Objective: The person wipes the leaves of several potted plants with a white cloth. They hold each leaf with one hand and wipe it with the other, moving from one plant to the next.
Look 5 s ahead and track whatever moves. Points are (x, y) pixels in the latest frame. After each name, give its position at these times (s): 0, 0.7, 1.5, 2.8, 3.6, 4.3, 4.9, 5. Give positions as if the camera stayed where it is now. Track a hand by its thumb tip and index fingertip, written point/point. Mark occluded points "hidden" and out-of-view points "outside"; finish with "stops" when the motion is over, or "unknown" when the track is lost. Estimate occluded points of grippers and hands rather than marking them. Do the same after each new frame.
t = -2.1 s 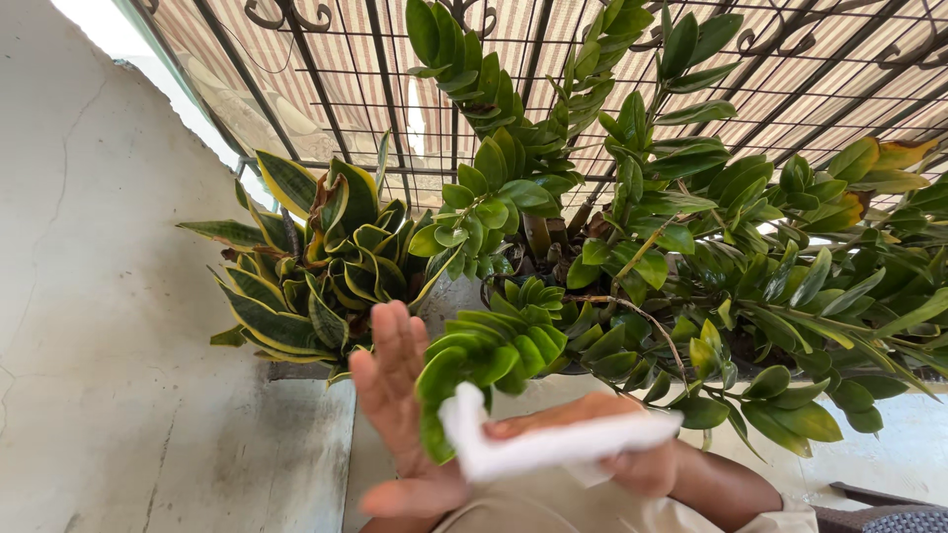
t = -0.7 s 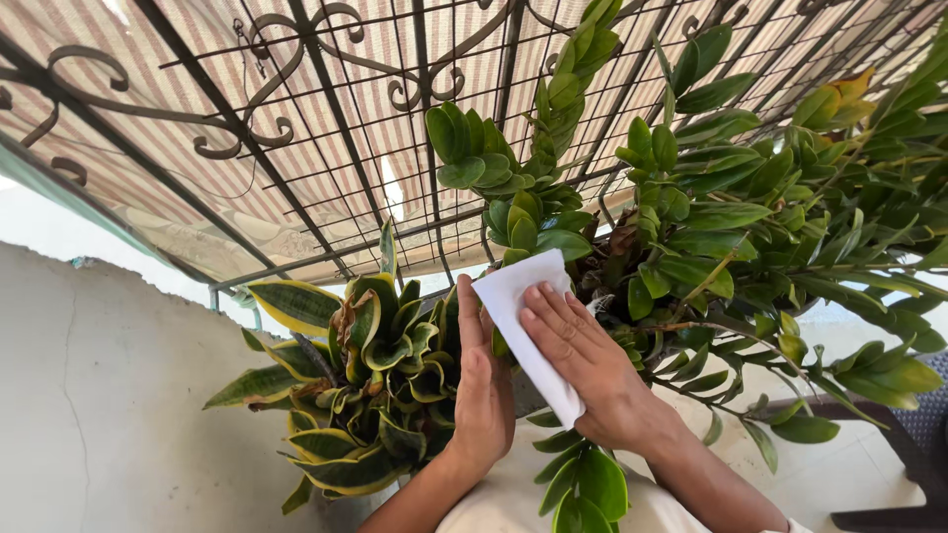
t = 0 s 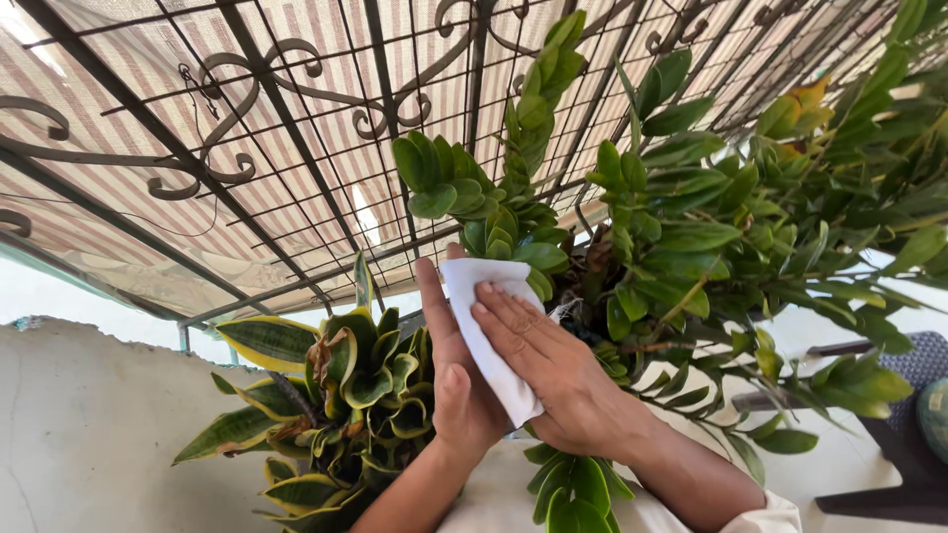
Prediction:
white cloth: (492, 333) (498, 338) (457, 348) (467, 344) (583, 227) (484, 304) (547, 284) (577, 253)
left hand: (450, 369)/(424, 257) (443, 305)/(372, 254) (425, 310)/(377, 260) (387, 341)/(411, 262) (409, 275)/(418, 219) (434, 275)/(446, 223) (385, 279)/(441, 220) (387, 273)/(442, 217)
right hand: (506, 386)/(477, 306) (524, 359)/(503, 333) (502, 382)/(474, 336) (474, 369)/(458, 328) (591, 236)/(582, 195) (507, 330)/(472, 285) (565, 287)/(547, 267) (598, 265)/(586, 236)

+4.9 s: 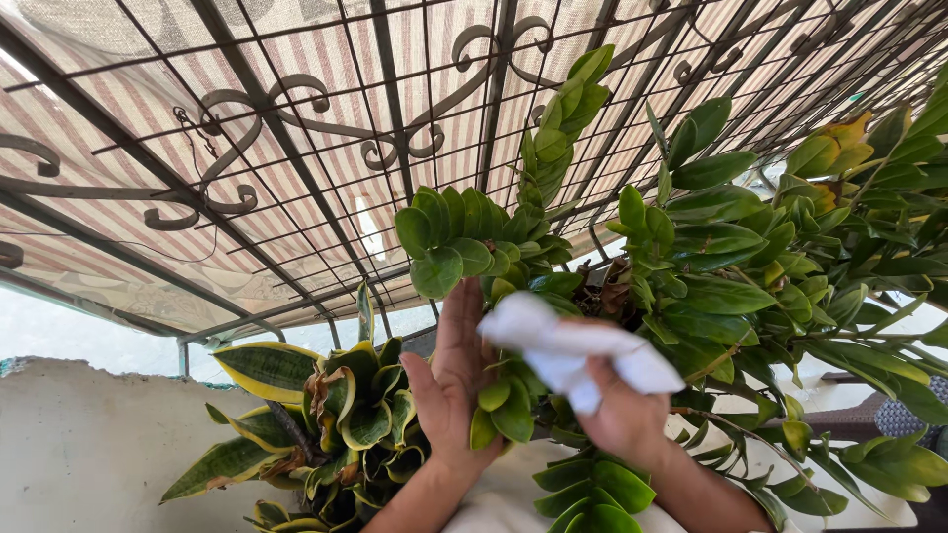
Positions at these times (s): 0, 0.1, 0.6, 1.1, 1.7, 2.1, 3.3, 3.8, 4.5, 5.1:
white cloth: (570, 349) (605, 319) (527, 330) (509, 377) (605, 319) (524, 343) (585, 351) (543, 303) (513, 357) (671, 325)
left hand: (400, 354)/(462, 278) (402, 346)/(463, 274) (434, 334)/(485, 282) (436, 335)/(483, 284) (428, 356)/(472, 281) (483, 363)/(475, 284) (398, 344)/(456, 279) (442, 321)/(491, 278) (429, 325)/(484, 279) (438, 318)/(482, 280)
right hand: (590, 354)/(571, 330) (628, 335)/(616, 302) (535, 359)/(511, 314) (522, 410)/(490, 361) (629, 338)/(614, 303) (545, 376)/(516, 328) (607, 363)/(592, 333) (557, 338)/(535, 276) (529, 382)/(496, 338) (664, 349)/(670, 291)

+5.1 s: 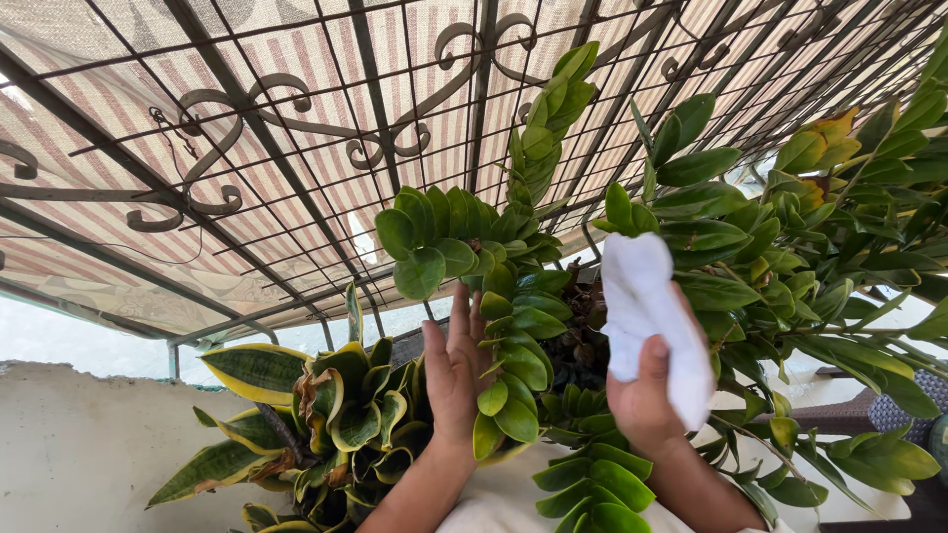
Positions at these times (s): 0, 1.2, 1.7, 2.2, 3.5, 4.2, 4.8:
white cloth: (652, 318) (557, 344) (583, 325) (518, 366) (545, 337) (500, 385) (507, 437)
right hand: (646, 342)/(650, 285) (592, 376)/(559, 330) (590, 345)/(602, 279) (543, 418)/(494, 349) (571, 371)/(547, 311) (530, 432)/(478, 367) (524, 473)/(483, 436)

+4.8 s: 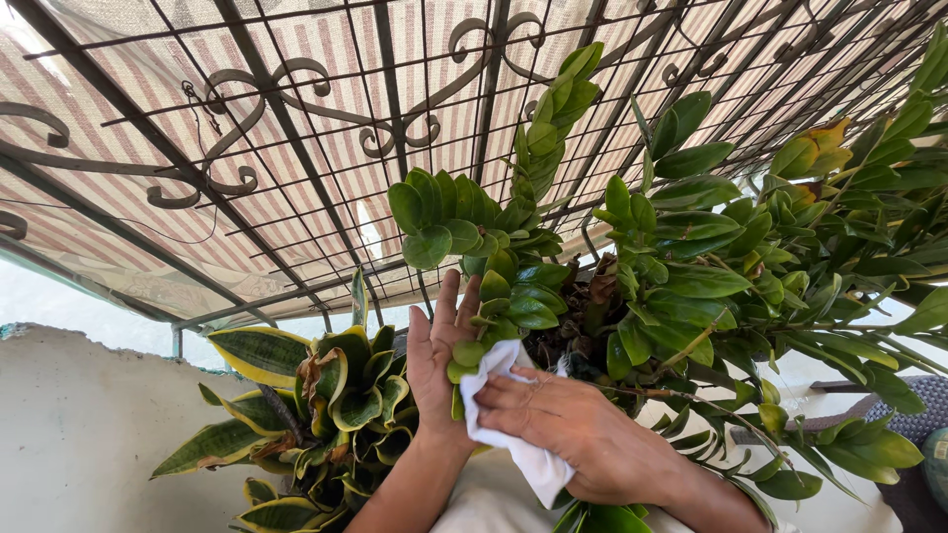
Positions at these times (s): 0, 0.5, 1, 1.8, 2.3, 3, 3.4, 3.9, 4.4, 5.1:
white cloth: (507, 422) (561, 376) (534, 371) (521, 424) (617, 335) (505, 390) (584, 355) (533, 311) (510, 334) (529, 341)
left hand: (412, 308)/(461, 269) (412, 307)/(460, 266) (413, 314)/(460, 268) (392, 323)/(457, 268) (402, 321)/(459, 268) (409, 334)/(463, 279) (401, 328)/(460, 271) (413, 310)/(469, 270) (423, 311)/(485, 279) (419, 315)/(492, 285)
right hand: (523, 458)/(483, 419) (567, 380)/(541, 353) (544, 395)/(529, 350) (533, 448)/(501, 412) (618, 350)/(619, 307) (510, 418)/(488, 365) (595, 381)/(585, 343) (557, 345)/(540, 274) (517, 369)/(497, 298) (549, 366)/(530, 312)

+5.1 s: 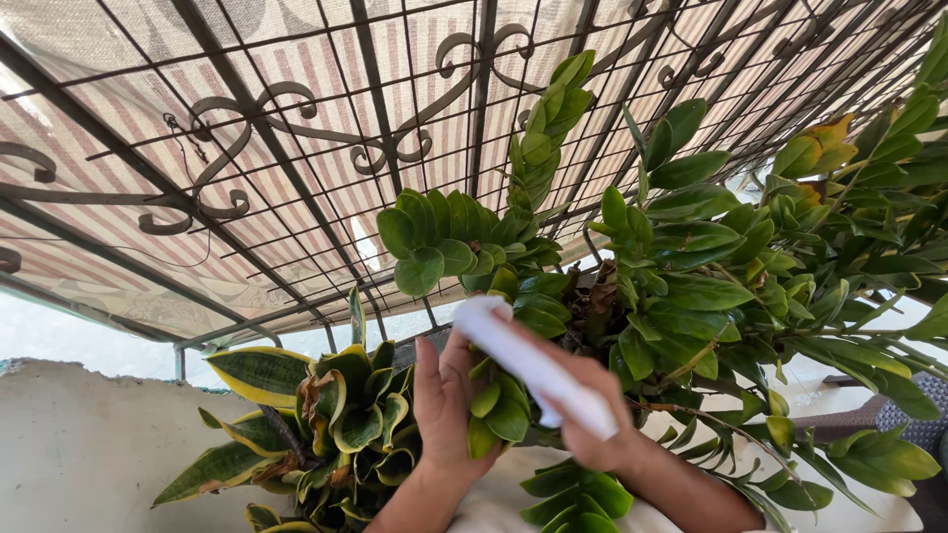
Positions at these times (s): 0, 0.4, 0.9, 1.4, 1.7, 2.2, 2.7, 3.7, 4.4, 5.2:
white cloth: (530, 364) (585, 296) (517, 312) (509, 333) (536, 334) (751, 357) (873, 115) (445, 247) (418, 334) (448, 325)
left hand: (417, 341)/(491, 306) (420, 312)/(471, 273) (445, 319)/(499, 285) (441, 325)/(499, 298) (428, 323)/(486, 298) (295, 330)/(375, 269) (115, 135)/(254, 103) (321, 261)/(361, 202) (363, 288)/(333, 212) (330, 291)/(337, 220)
right hand: (551, 389)/(530, 334) (582, 327)/(591, 274) (531, 350)/(505, 286) (520, 356)/(491, 304) (546, 351)/(529, 322) (812, 362)/(773, 303) (938, 149)/(894, 66) (462, 290)/(431, 204) (431, 388)/(389, 295) (473, 345)/(416, 312)

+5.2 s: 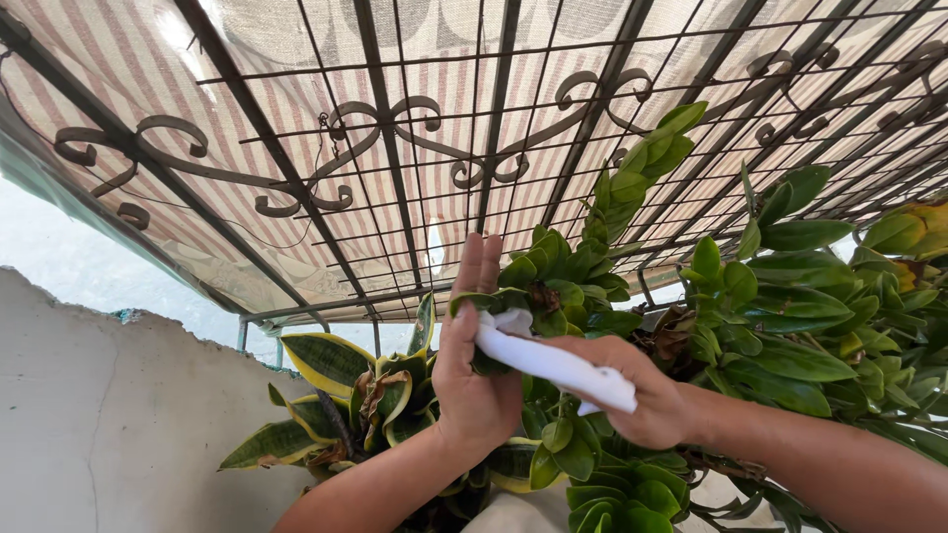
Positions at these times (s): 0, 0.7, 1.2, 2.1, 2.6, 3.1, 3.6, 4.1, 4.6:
white cloth: (551, 361) (561, 311) (525, 378) (626, 254) (633, 254) (606, 228) (556, 330) (596, 363) (645, 221)
left hand: (467, 309)/(473, 242) (477, 311)/(488, 244) (466, 310)/(497, 250) (455, 295)/(493, 240) (457, 294)/(485, 243) (478, 288)/(526, 249) (469, 281)/(537, 258) (473, 280)/(544, 262) (450, 241)/(493, 220)
right hand: (575, 387)/(520, 341) (576, 355)/(584, 274) (528, 428)/(508, 337) (659, 302)/(635, 225) (629, 295)/(634, 267) (649, 263)/(624, 191) (583, 352)/(539, 296) (640, 387)/(555, 335) (649, 260)/(649, 223)

